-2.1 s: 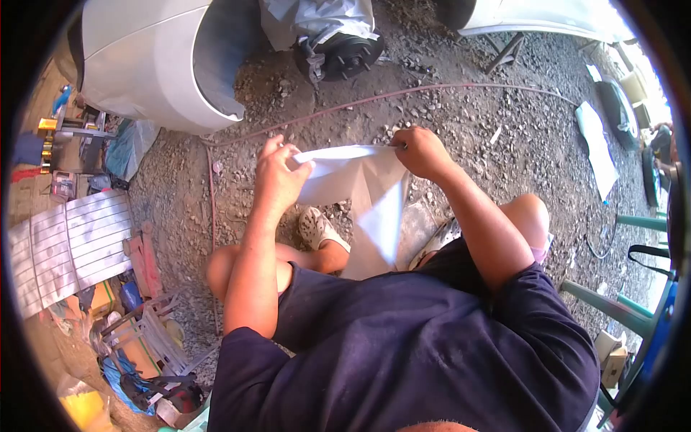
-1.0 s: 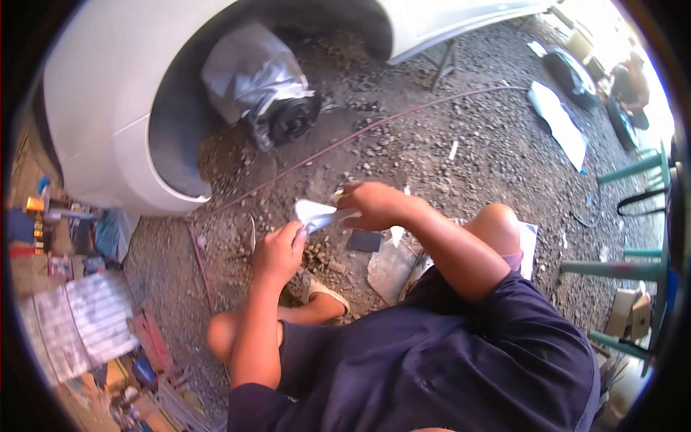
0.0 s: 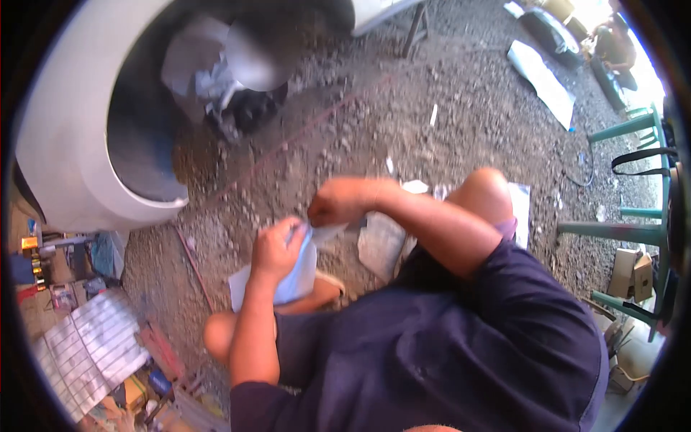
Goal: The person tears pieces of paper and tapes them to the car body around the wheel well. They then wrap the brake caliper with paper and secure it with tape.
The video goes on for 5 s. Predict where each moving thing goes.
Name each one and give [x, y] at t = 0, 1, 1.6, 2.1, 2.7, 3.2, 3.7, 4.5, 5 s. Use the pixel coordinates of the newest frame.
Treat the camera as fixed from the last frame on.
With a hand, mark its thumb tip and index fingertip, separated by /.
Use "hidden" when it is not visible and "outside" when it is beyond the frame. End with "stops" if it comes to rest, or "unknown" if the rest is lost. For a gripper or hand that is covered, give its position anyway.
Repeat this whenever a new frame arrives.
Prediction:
white paper sheet: [289, 275] [285, 267] [239, 253] [214, 271] [197, 249] [206, 256] [217, 244] [288, 246] [277, 258]
white paper sheet: [327, 230] hidden [318, 205] [293, 203] [293, 148] [309, 98] [396, 38] [470, 120] [517, 230]
roll of masking tape: hidden hidden hidden hidden hidden [407, 114] [449, 64] [522, 213] [532, 261]
left hand: [303, 227]/[300, 224] [292, 217]/[296, 220] [231, 250]/[229, 248] [197, 259]/[201, 256] [167, 258]/[168, 253] [149, 262]/[150, 256] [178, 282]/[166, 291] [234, 251]/[217, 236] [233, 263]/[226, 250]
right hand: [317, 226]/[319, 222] [305, 222]/[301, 217] [321, 187]/[320, 180] [335, 189]/[337, 175] [357, 118]/[356, 113] [386, 83]/[380, 84] [449, 59]/[444, 62] [508, 157]/[509, 152] [509, 252]/[515, 249]

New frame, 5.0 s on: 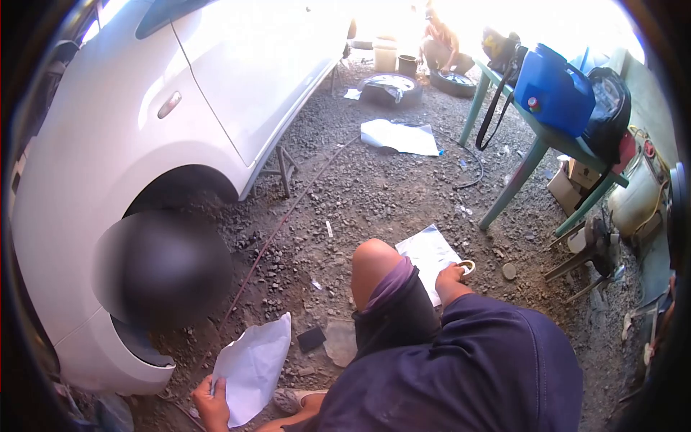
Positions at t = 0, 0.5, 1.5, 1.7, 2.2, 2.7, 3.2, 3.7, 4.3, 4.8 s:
white paper sheet: [253, 367] [260, 367] [256, 349] [234, 348] [256, 350] [287, 372] [272, 348] [273, 357] [262, 360] [239, 356]
roll of masking tape: [465, 267] [264, 275] hidden hidden [265, 278] [259, 320] [258, 291] [256, 307] stops
left hand: [224, 378]/[216, 374] [230, 378]/[227, 374] outside/[166, 424] [202, 396]/[194, 387] [236, 378]/[231, 372] [270, 375]/[272, 368] [236, 372]/[230, 371] [245, 374]/[228, 359] [231, 366]/[217, 352] [224, 370]/[194, 346]
right hand: [442, 277]/[446, 272] [279, 310]/[260, 287] [271, 326]/[276, 324] [259, 324]/[265, 327] [262, 294]/[260, 284] [286, 353]/[252, 345] [271, 318]/[270, 312] [267, 330]/[270, 325] [271, 328]/[274, 322] [267, 315]/[247, 302]

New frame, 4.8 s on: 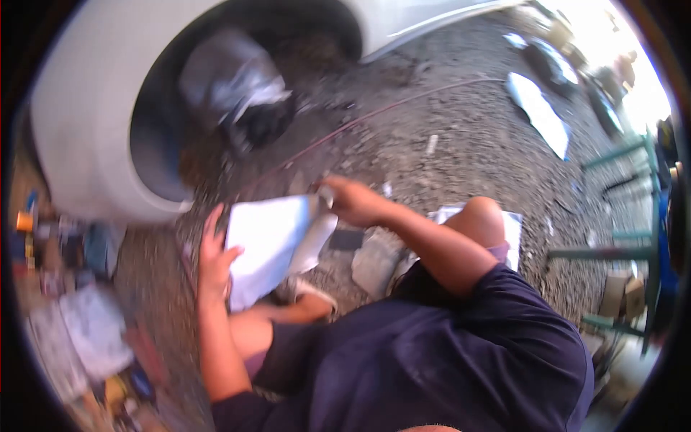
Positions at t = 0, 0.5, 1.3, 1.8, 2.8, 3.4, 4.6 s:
white paper sheet: [270, 243] [253, 226] [251, 228] [125, 123] [134, 116] [141, 125] [160, 124]
roll of masking tape: [325, 198] [290, 224] [323, 227] [269, 163] [138, 35] [158, 15] [196, 70]
left hand: [243, 254]/[222, 207] [267, 241]/[264, 226] [209, 236]/[221, 211] [59, 88]/[79, 51] [92, 63]/[71, 48] unknown
right hand: [329, 210]/[314, 182] [307, 239]/[286, 197] [314, 221]/[313, 223] [248, 121]/[250, 138] unknown

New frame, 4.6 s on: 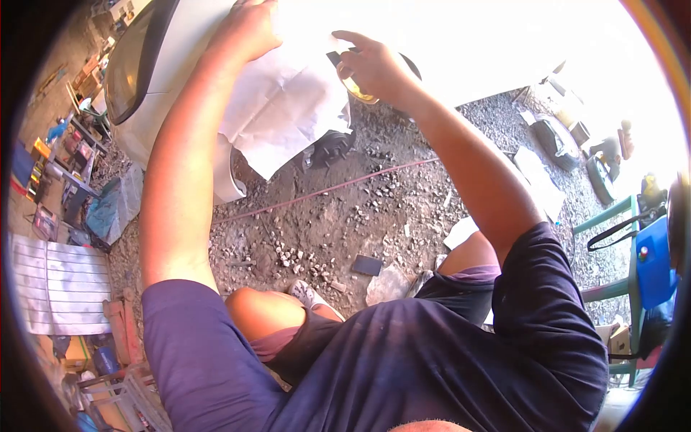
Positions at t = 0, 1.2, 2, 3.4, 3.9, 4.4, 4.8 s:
white paper sheet: [286, 108] [282, 107] [286, 92] [281, 94] [283, 93] [283, 91] [301, 88]
roll of masking tape: [360, 86] hidden [378, 134] [367, 135] [412, 138] [448, 142] [419, 157]
left hand: [271, 29]/outside [302, 54]/[301, 1] [357, 154]/[344, 147] [352, 112]/[346, 104] [360, 113]/[357, 115] [347, 101]/[348, 105] [375, 134]/[373, 128]
right hand: [342, 61]/[334, 46] [339, 76]/[325, 48] [378, 123]/[375, 107] [372, 122]/[366, 116] [380, 125]/[379, 125] [420, 144]/[419, 139] [413, 165]/[410, 146]

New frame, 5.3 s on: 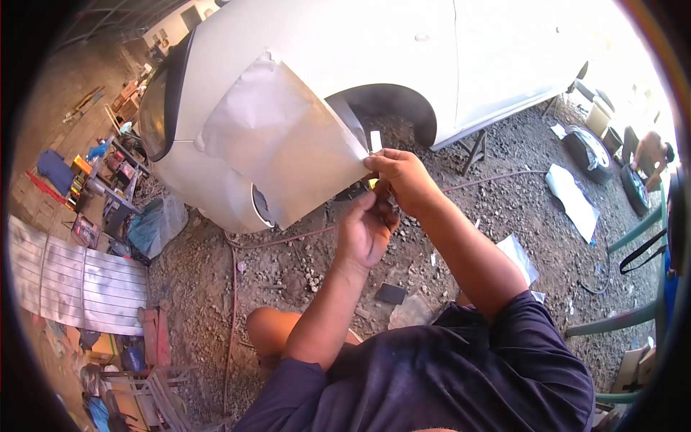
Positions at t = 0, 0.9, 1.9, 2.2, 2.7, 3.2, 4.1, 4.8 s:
white paper sheet: [283, 140] [410, 279] [383, 221] [362, 208] [351, 199] [359, 202] stops
roll of masking tape: [376, 178] [435, 228] [377, 166] hidden hidden hidden [362, 169] [361, 163]
left hand: [370, 193]/[379, 177] [378, 269]/[382, 242] [359, 237]/[358, 235] [340, 227]/[342, 226] [331, 213]/[335, 213] [337, 210]/[339, 210] [336, 207]/[339, 207] [333, 206]/[335, 206]
right hand: [367, 161]/[367, 167] [435, 261]/[436, 254] [386, 183]/[384, 181] [368, 173]/[368, 171] [347, 178]/[350, 174] [340, 170]/[349, 169] [333, 167]/[341, 162] [335, 159]/[339, 155]

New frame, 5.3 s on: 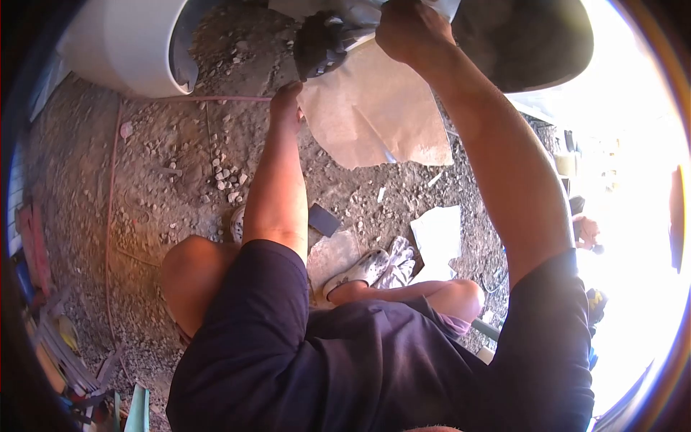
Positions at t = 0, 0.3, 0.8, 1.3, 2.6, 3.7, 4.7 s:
white paper sheet: [373, 108] [375, 107] [369, 94] [371, 88] [358, 96] [377, 92] [378, 94]
roll of masking tape: hidden hidden hidden hidden [427, 36] [469, 92] hidden
left hand: [300, 83]/[299, 79] [300, 83]/[300, 80] [302, 73]/[306, 75] [312, 57]/[313, 62] [306, 61]/[312, 60] [304, 65]/[308, 64] [319, 90]/[313, 82]
right hand: [388, 28]/[386, 24] [387, 16]/[387, 15] [402, 24]/[401, 20] [395, 20]/[394, 17] [399, 55]/[392, 29] [455, 124]/[455, 68] [455, 232]/[465, 193]

